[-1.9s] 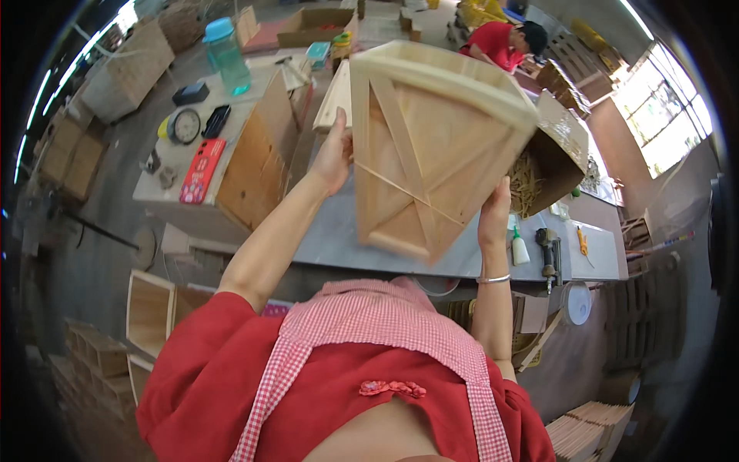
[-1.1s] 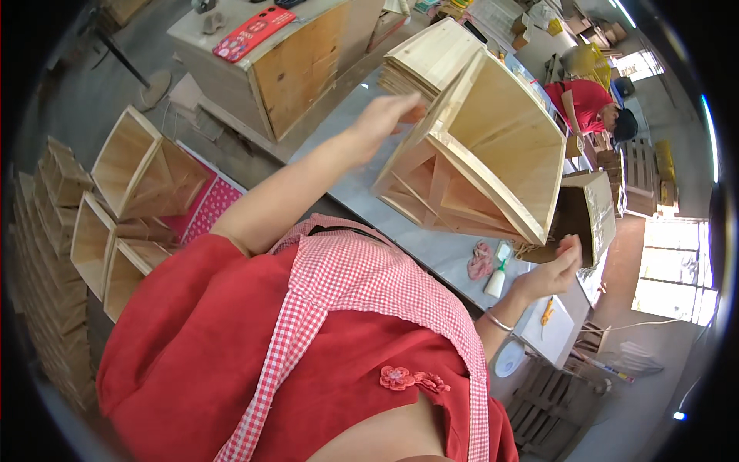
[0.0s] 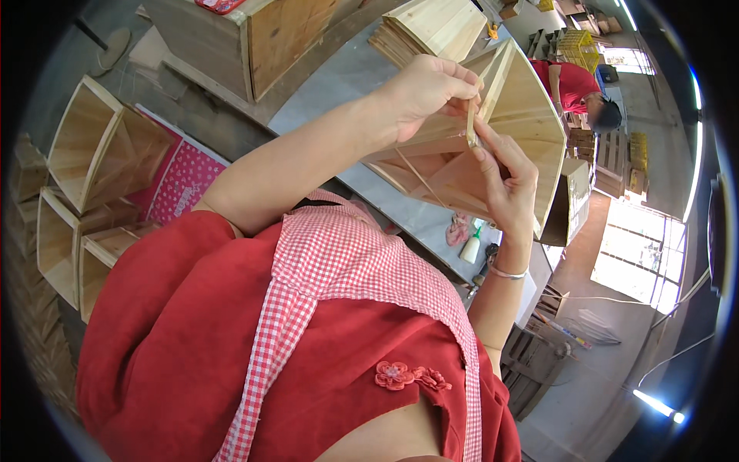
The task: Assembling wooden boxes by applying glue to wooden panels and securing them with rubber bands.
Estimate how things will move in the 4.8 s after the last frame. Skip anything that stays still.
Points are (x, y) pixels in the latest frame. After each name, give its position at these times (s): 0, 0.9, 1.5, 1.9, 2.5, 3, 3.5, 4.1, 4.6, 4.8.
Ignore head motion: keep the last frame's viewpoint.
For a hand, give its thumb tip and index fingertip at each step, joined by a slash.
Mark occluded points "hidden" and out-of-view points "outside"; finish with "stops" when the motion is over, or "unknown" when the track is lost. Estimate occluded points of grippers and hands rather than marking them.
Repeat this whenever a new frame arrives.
tapered wooden box: (485, 141) (469, 129) (477, 135) (474, 135) (472, 120) (488, 123) (478, 131) (478, 131) (481, 144) (465, 127)
pink cloth rag: (458, 230) (458, 230) (458, 230) (458, 230) (458, 230) (460, 228) (461, 225) (546, 192) (533, 204) (510, 195)
tan rubber band: (471, 119) (476, 137) (490, 104) (463, 138) hidden hidden hidden hidden hidden hidden
left hand: (475, 89)/(482, 89) (415, 168)/(453, 121) (498, 100)/(488, 70) (464, 96)/(461, 84) (499, 44)/(502, 37) (510, 31)/(513, 25) (581, 21)/(570, 43) (614, 203)/(590, 193) (569, 171)/(566, 139) (535, 166)/(538, 134)
right hand: (478, 150)/(475, 120) (481, 153)/(480, 124) (480, 154)/(480, 124) (483, 156)/(482, 125) (478, 162)/(480, 130) (471, 153)/(478, 116) (455, 219)/(465, 213) (544, 195)/(552, 191) (544, 198)/(544, 192) (523, 191)/(520, 186)

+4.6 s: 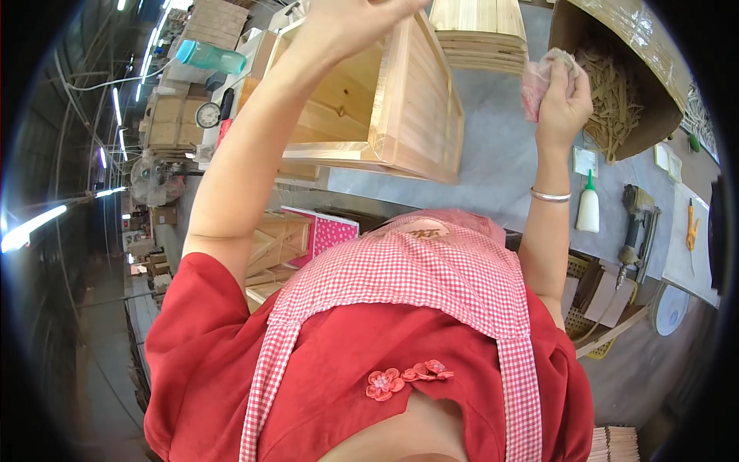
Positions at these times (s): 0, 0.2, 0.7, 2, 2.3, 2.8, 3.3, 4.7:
tapered wooden box: (375, 102) (372, 98) (327, 97) (337, 104) (338, 102) (329, 124) (309, 148) (242, 190)
pink cloth rag: (543, 85) (528, 102) (491, 102) (491, 121) (445, 127) (516, 159) (510, 172) (510, 172)
left hand: (428, 3)/outside (421, 54)/(402, 22) (267, 165)/(283, 133) (338, 139)/(334, 114) (334, 146)/(327, 119) (280, 93)/(283, 78) (257, 87)/(276, 80) (268, 126)/(280, 115)
right hand: (556, 59)/(553, 52) (545, 79)/(540, 78) (497, 73)/(491, 71) (494, 119)/(492, 113) (444, 131)/(438, 129) (504, 115)/(513, 108) (363, 66)/(385, 41) (281, 179)/(253, 163)

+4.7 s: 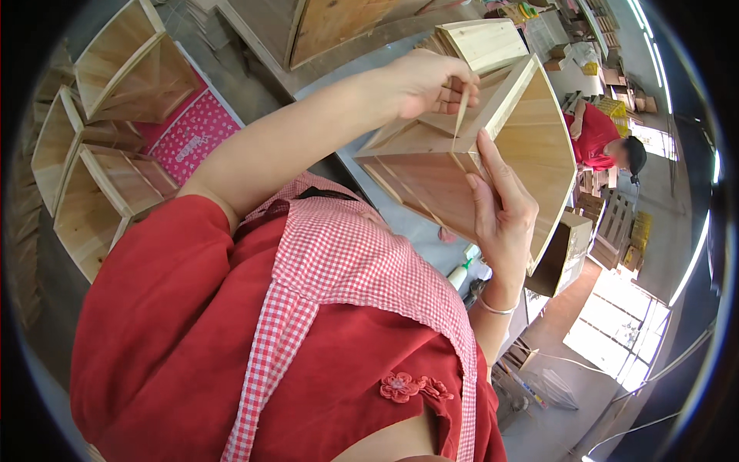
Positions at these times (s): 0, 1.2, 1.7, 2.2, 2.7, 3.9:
tapered wooden box: (476, 156) (482, 154) (481, 128) (479, 124) (493, 133) (498, 174)
tan rubber band: (461, 113) (464, 154) (499, 95) (512, 85) hidden hidden
left hand: (472, 77)/(478, 82) (462, 116)/(483, 73) (513, 53)/(512, 56) (519, 53)/(524, 50) (514, 65)/(509, 68) (511, 92)/(484, 67)
right hand: (471, 176)/(483, 130) (481, 182)/(490, 139) (480, 189)/(491, 146) (479, 192)/(490, 152) (475, 187)/(486, 147) (553, 213)/(548, 191)

